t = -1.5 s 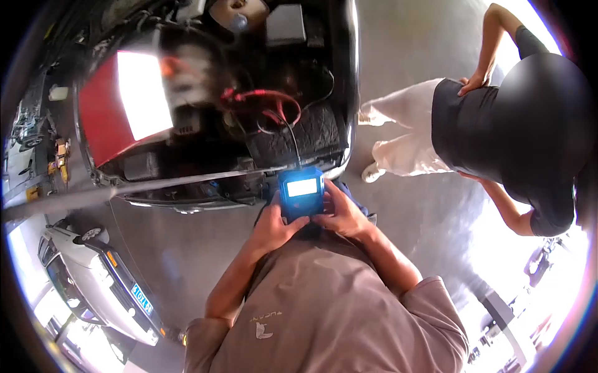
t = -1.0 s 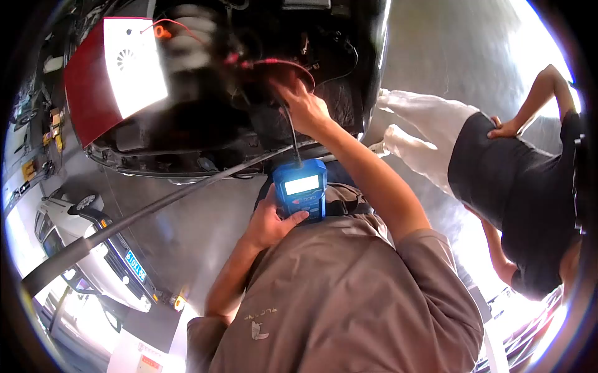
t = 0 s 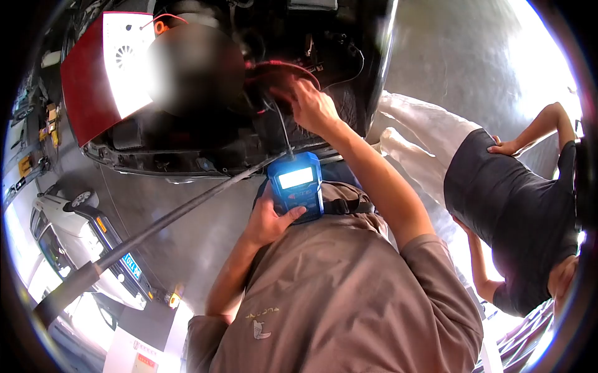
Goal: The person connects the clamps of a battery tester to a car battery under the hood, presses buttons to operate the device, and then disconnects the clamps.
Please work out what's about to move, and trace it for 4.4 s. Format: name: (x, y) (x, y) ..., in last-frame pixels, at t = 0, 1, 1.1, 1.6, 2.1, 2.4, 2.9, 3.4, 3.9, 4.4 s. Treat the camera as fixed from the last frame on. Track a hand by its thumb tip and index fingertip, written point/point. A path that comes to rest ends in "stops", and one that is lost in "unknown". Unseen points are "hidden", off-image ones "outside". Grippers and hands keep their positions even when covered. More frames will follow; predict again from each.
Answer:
left hand: (304, 210)/(292, 179) (306, 213)/(292, 183) (306, 212)/(293, 183) (305, 213)/(293, 183) (304, 219)/(294, 183) (303, 221)/(295, 186) (303, 220)/(295, 188) (304, 223)/(296, 189) (311, 228)/(296, 190) (300, 224)/(290, 187)
right hand: (296, 102)/(293, 81) (289, 106)/(297, 84) (292, 110)/(298, 88) (326, 167)/(317, 164) (320, 219)/(315, 181) (321, 220)/(316, 183) (320, 220)/(320, 181) (319, 224)/(318, 183) (318, 229)/(318, 185) (327, 112)/(327, 107)

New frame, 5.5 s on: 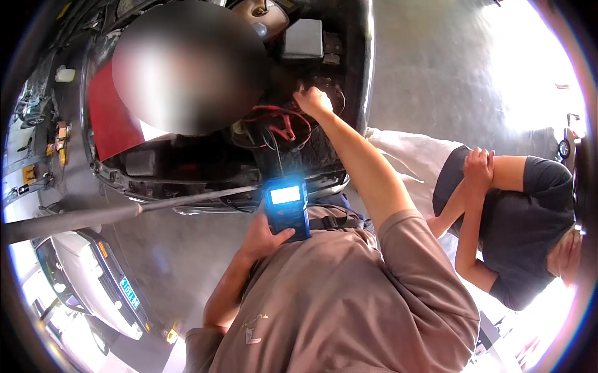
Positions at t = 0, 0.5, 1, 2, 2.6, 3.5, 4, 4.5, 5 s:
right hand: (295, 95)/(309, 97) (292, 101)/(307, 100) (276, 103)/(289, 104) (270, 113)/(284, 108) (287, 107)/(294, 105) (305, 224)/(301, 199) (305, 228)/(303, 199) stops

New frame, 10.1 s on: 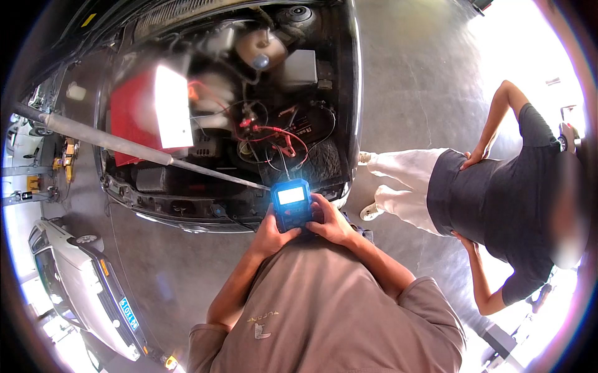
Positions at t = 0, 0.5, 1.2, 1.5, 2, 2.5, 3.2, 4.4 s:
right hand: (308, 226)/(305, 198) (308, 225)/(305, 198) (309, 226)/(306, 198) (312, 217)/(317, 188) (306, 220)/(310, 193) (306, 221)/(307, 194) (310, 216)/(308, 199) (313, 201)/(310, 205)

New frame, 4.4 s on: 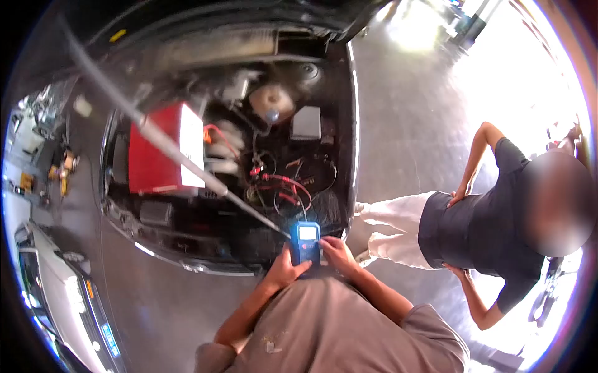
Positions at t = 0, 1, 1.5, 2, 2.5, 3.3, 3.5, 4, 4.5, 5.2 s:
small black tester clamp: (321, 158) (321, 158) (321, 158) (328, 161) (321, 158) (328, 194) (320, 211) (312, 214) hidden hidden
right hand: (320, 241)/(316, 245) (332, 237)/(330, 236) (337, 212)/(336, 211) (328, 171)/(336, 168) (320, 162)/(329, 160) (327, 189)/(335, 200) (320, 208)/(332, 218) (311, 213)/(322, 222) (278, 174)/(290, 176) (264, 178)/(260, 168)

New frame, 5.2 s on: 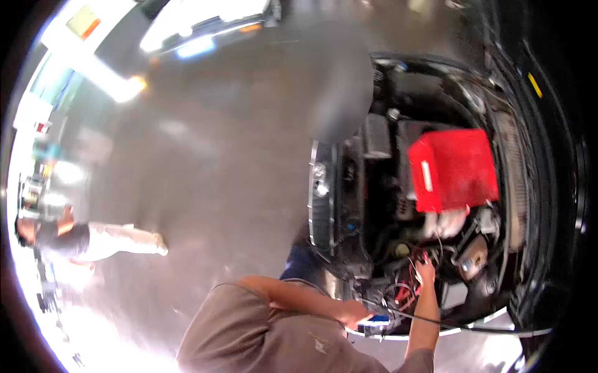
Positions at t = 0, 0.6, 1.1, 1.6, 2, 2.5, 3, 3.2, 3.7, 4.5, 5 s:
blue battery tester: (374, 321) (374, 322) (369, 322) (368, 331) (381, 355) (374, 356) outside outside (354, 371) (355, 363) (346, 333)
small red tester clamp: (425, 258) (425, 258) (424, 259) (428, 292) (429, 328) outside outside outside outside (379, 372) (359, 352)
small black tester clamp: hidden hidden hidden hidden hidden (403, 372) outside outside outside outside (360, 357)
left hand: (353, 326)/(371, 313) (352, 325)/(372, 310) (354, 328)/(363, 317) (357, 341)/(371, 325) (362, 361)/(382, 337) (354, 364)/(374, 348) outside/(364, 367) outside/(355, 368) outside/(351, 362) (338, 364)/(357, 354) (344, 324)/(361, 312)
right hand: (417, 263)/(425, 256) (417, 269)/(425, 262) (420, 266)/(427, 262) (456, 272)/(453, 276) (480, 317)/(470, 317) outside outside outside outside outside/(371, 369) (347, 351)/(356, 340)

